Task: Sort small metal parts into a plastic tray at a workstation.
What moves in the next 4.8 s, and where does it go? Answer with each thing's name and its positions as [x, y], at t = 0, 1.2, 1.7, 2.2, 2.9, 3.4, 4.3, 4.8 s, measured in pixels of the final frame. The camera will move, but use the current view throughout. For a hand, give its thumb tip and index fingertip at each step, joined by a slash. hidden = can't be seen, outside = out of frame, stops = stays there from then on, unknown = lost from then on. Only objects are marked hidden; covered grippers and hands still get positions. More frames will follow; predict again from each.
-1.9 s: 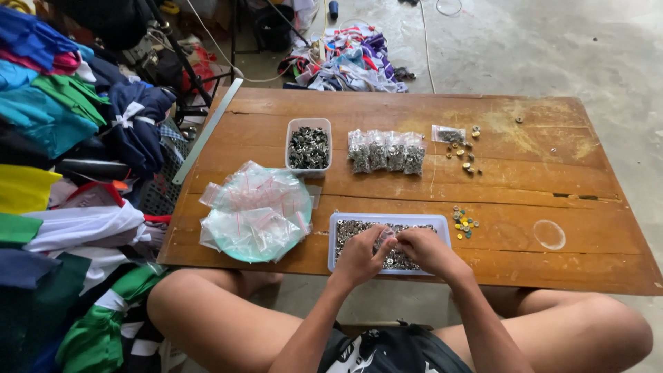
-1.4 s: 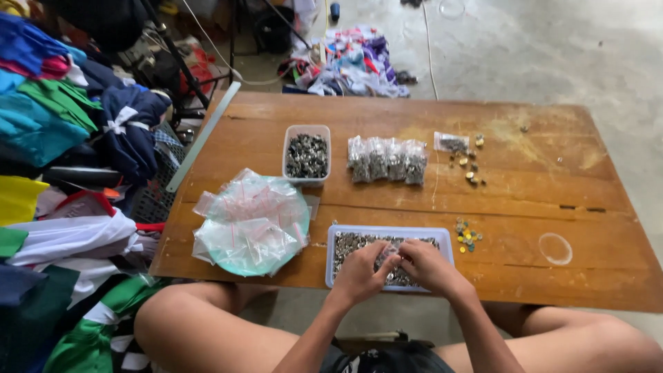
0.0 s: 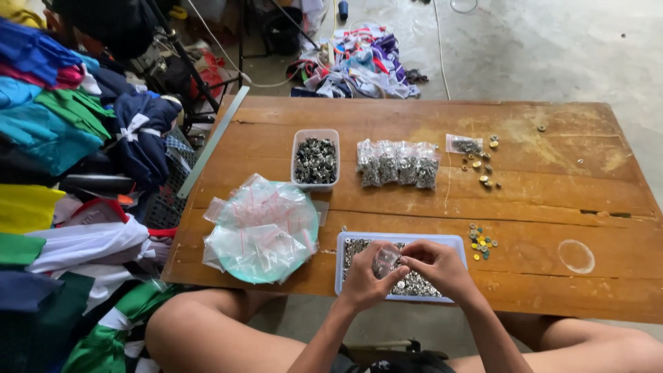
left hand: [409, 269]/[397, 255] [400, 264]/[398, 255] [405, 269]/[399, 252] [405, 262]/[398, 261] [403, 256]/[391, 256] [404, 261]/[394, 259] stops

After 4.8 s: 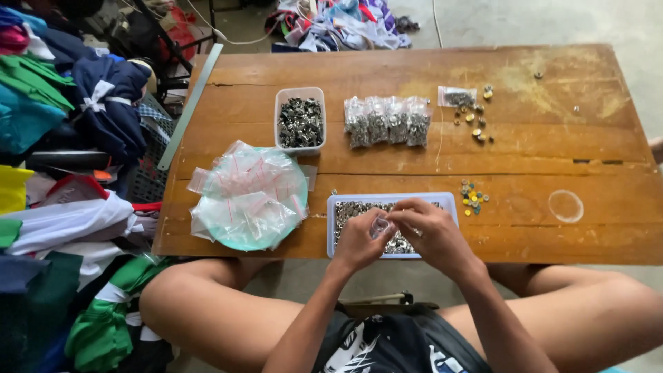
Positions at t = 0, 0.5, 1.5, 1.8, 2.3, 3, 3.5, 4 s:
small clear zip bag of metal parts: [379, 227] [383, 230] [363, 211] [366, 212] [365, 212] [361, 216] [363, 214] [367, 215]
left hand: [401, 226]/[391, 225] [401, 233]/[390, 227] [369, 222]/[367, 203] [388, 216]/[367, 188] [386, 215]/[368, 199] [384, 213]/[369, 199] [384, 215]/[373, 201] [383, 212]/[377, 209]
right hand: [398, 221]/[385, 220] [395, 226]/[382, 222] [395, 228]/[385, 220] [401, 222]/[395, 217] [374, 244]/[382, 225] [396, 222]/[391, 219] [407, 234]/[400, 220] [399, 225]/[398, 223]

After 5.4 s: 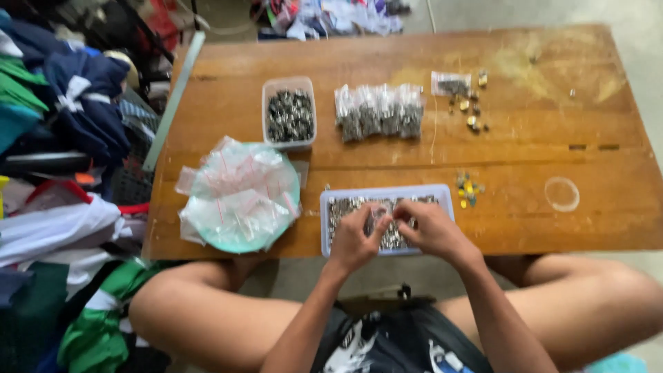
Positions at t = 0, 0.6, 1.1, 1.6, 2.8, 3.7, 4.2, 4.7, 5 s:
small clear zip bag of metal parts: [375, 218] [381, 222] [376, 218] [369, 221] [377, 225] [380, 229] [382, 232] [375, 221] [373, 223]
left hand: [391, 217]/[387, 214] [395, 226]/[389, 217] [390, 220]/[386, 217] [387, 217]/[384, 218] [392, 226]/[384, 224] [396, 233]/[385, 226] [400, 237]/[386, 224] [387, 220]/[380, 218] [385, 220]/[378, 219]
right hand: [398, 227]/[394, 221] [394, 214]/[389, 203] [412, 204]/[406, 196] [401, 230]/[394, 222] [400, 233]/[405, 229] [402, 223]/[397, 217] [394, 231]/[387, 222] [403, 225]/[399, 207] [392, 232]/[385, 226]

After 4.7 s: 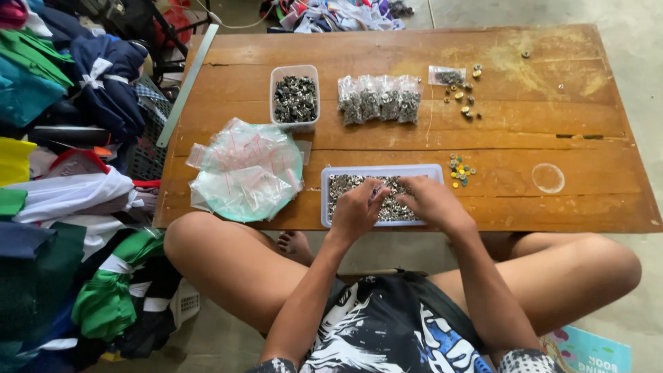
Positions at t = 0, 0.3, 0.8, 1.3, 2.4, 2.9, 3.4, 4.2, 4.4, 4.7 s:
left hand: [387, 192]/[380, 191] [386, 191]/[379, 193] [389, 193]/[382, 194] [389, 197]/[381, 195] [389, 200]/[382, 191] [392, 201]/[382, 195] [397, 204]/[381, 201] [387, 185]/[381, 190] stops
right hand: [403, 199]/[399, 182] [392, 209]/[385, 203] [398, 197]/[392, 194] [398, 190]/[393, 185] [396, 195]/[384, 185] [393, 196]/[384, 190] [388, 196]/[381, 187] [402, 185]/[394, 180] [393, 205]/[389, 193] [390, 206]/[387, 199]

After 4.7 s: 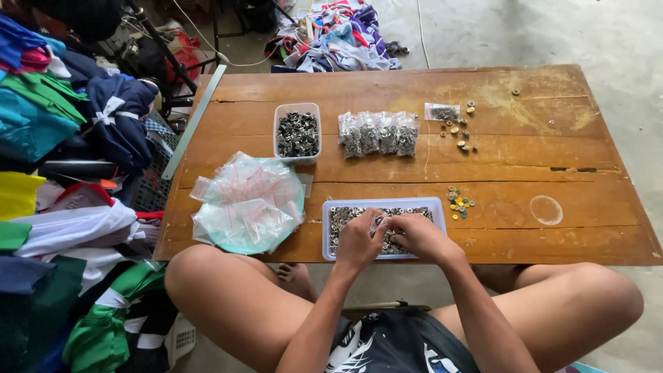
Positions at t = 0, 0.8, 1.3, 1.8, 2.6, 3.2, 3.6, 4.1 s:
small clear zip bag of metal parts: [376, 224] [368, 218] [371, 213] [386, 220] [391, 222] [379, 225] [377, 221] [375, 221]
left hand: [391, 222]/[383, 222] [376, 222]/[371, 211] [381, 217]/[374, 200] [397, 224]/[389, 211] [397, 228]/[393, 217] [395, 223]/[385, 219] [390, 213]/[390, 218] [389, 214]/[386, 221]
right hand: [393, 238]/[389, 232] [400, 228]/[392, 223] [399, 217]/[394, 213] [394, 211]/[390, 207] [404, 213]/[398, 207] [387, 244]/[392, 240] [396, 224]/[394, 221] [398, 228]/[393, 222]

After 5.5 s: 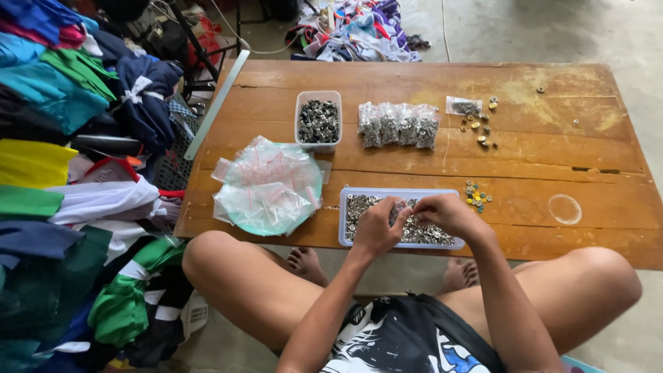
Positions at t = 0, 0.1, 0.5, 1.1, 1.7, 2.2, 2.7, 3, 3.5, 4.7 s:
small clear zip bag of metal parts: [396, 212] [399, 213] [396, 214] [395, 215] [397, 215] [382, 207] [372, 195] stops
left hand: [411, 210]/[405, 208] [413, 211]/[406, 209] [411, 213]/[405, 211] [409, 217]/[403, 216] [413, 219]/[409, 214] [394, 204]/[392, 200] [388, 203]/[375, 182] [392, 206]/[378, 184] [390, 203]/[380, 185] [383, 202]/[377, 184]
right hand: [417, 219]/[413, 215] [418, 218]/[414, 220] [417, 214]/[409, 210] [427, 202]/[413, 199] [418, 203]/[404, 198] [395, 211]/[392, 198] [380, 242]/[381, 216] [389, 240]/[387, 229] [397, 227]/[389, 218] [400, 223]/[397, 221]

